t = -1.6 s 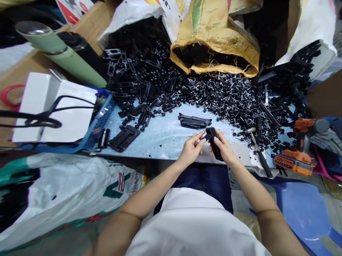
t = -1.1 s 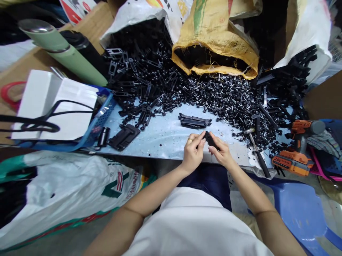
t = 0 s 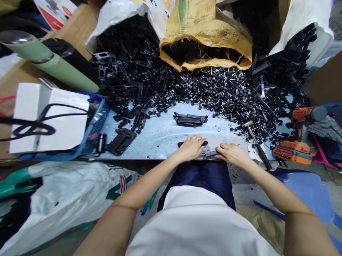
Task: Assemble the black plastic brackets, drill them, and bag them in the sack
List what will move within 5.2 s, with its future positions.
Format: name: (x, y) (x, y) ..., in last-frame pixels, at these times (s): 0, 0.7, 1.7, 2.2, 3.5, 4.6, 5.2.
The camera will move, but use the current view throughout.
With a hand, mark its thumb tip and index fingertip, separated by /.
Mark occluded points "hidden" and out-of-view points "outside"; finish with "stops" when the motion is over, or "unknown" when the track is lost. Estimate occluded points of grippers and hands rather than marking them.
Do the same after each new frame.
black plastic bracket body: (192, 144) (193, 145) (200, 143) (199, 142) (212, 191) (192, 121) (192, 121)
long black plastic bracket arm: (214, 154) (212, 150) (213, 148) (223, 145) hidden hidden hidden
left hand: (204, 148)/(206, 141) (212, 154)/(208, 144) (177, 141)/(183, 142) (183, 141)/(188, 139) (188, 182)/(200, 182) (171, 85)/(166, 83) (186, 137)/(188, 133)
right hand: (215, 156)/(218, 152) (214, 152)/(217, 148) (215, 142)/(211, 143) (203, 143)/(200, 140) (231, 189)/(217, 176) (214, 44)/(219, 45) (206, 143)/(205, 134)

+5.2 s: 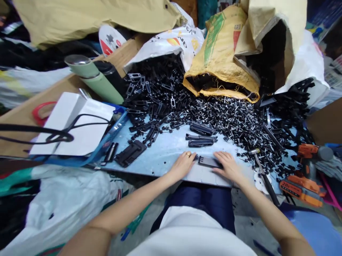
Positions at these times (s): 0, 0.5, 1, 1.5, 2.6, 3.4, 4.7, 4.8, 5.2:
black plastic bracket body: (210, 162) (217, 164) (215, 162) (208, 168) (198, 168) (206, 170) stops
short black plastic link: (194, 157) (205, 161) hidden hidden hidden (200, 178) (198, 174) stops
long black plastic bracket arm: hidden hidden hidden hidden (217, 178) (224, 174) stops
left hand: (193, 157)/(196, 153) (207, 163)/(209, 152) (208, 164)/(214, 153) (205, 169)/(214, 166) (216, 185)/(211, 169) (227, 140)/(228, 142) (191, 166)/(195, 162) (192, 167)/(197, 163) (193, 168)/(197, 163)
right hand: (213, 167)/(212, 156) (215, 164)/(209, 150) (212, 171)/(212, 153) (270, 131)/(270, 133) (221, 182)/(222, 178) (239, 158)/(234, 156) (227, 165)/(229, 166) (226, 166)/(228, 166) (221, 170)/(220, 172)

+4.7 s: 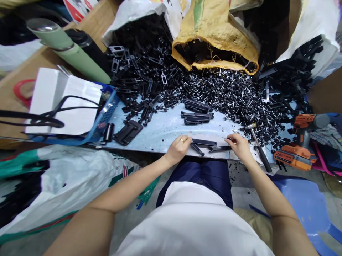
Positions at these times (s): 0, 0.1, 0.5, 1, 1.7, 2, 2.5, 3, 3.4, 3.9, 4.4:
black plastic bracket body: (204, 142) (204, 142) (204, 143) (209, 145) (220, 180) (195, 131) (195, 126) stops
black plastic bracket body: hidden hidden hidden hidden hidden hidden hidden (212, 60) (230, 118) (221, 152) (223, 148)
left hand: (189, 140)/(193, 138) (190, 142)/(194, 138) (191, 143)/(194, 139) (210, 151)/(211, 140) (197, 179)/(218, 165) (205, 138)/(206, 131) (186, 90)/(193, 87) (195, 121)/(198, 116) (201, 141)/(203, 140) (198, 141)/(203, 136) unknown
right hand: (224, 138)/(226, 140) (223, 139)/(225, 140) (218, 143)/(217, 146) (217, 151)/(214, 144) (197, 160)/(193, 153) (207, 98)/(204, 96) (206, 66)/(204, 67) (206, 68)/(204, 66) (228, 114)/(230, 106) (209, 159)/(215, 151) (220, 146)/(218, 137)

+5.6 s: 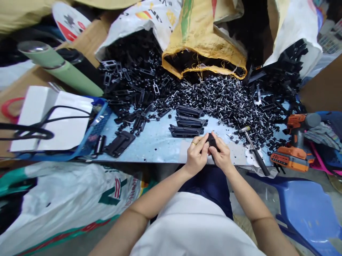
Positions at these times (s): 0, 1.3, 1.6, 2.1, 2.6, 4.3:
black plastic bracket body: (212, 142) (201, 151) (197, 152) (195, 156) (198, 157) (202, 162)
long black plastic bracket arm: hidden hidden (249, 123) (226, 150) stops
left hand: (206, 143)/(210, 132) (198, 151)/(202, 148) (204, 155)/(205, 149) (203, 157)/(204, 152) (201, 157)/(201, 152) (205, 167)/(204, 159)
right hand: (210, 146)/(209, 130) (261, 96)/(259, 96) (246, 123)/(241, 123) (221, 152)/(221, 147) (221, 154)/(221, 147) (222, 156)/(221, 148)

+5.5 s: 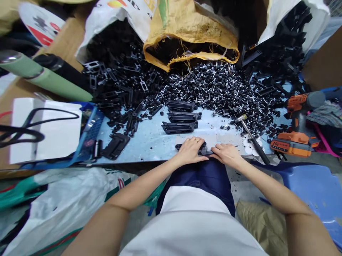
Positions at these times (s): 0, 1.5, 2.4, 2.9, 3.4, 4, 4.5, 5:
black plastic bracket body: (191, 146) (203, 145) (200, 144) (202, 145) (210, 146) (200, 145) (196, 147) (209, 149)
long black plastic bracket arm: (209, 153) (220, 149) (214, 151) (217, 152) (227, 148) (226, 147) (224, 152) (226, 155)
left hand: (209, 159)/(203, 145) (217, 121)/(220, 121) (186, 142)/(189, 143) (187, 144)/(192, 142) (207, 153)/(204, 142) (201, 153)/(197, 155) (193, 152)/(191, 154) (202, 157)/(203, 149)
right hand: (209, 155)/(213, 151) (219, 138)/(220, 137) (213, 143)/(211, 143) (214, 150)/(210, 142) (216, 151)/(212, 142) (203, 154)/(199, 143) (190, 146)/(186, 142) (204, 157)/(205, 142)

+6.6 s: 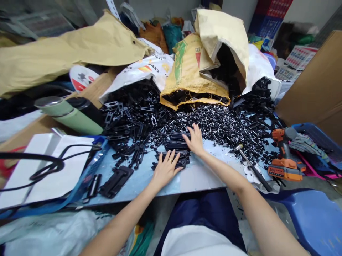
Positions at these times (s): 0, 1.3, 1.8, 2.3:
black plastic bracket body: hidden (222, 119) (217, 163) (215, 166)
right hand: (184, 134)/(187, 127) (221, 121)/(222, 118) (216, 170)/(216, 164) (211, 168)/(209, 159)

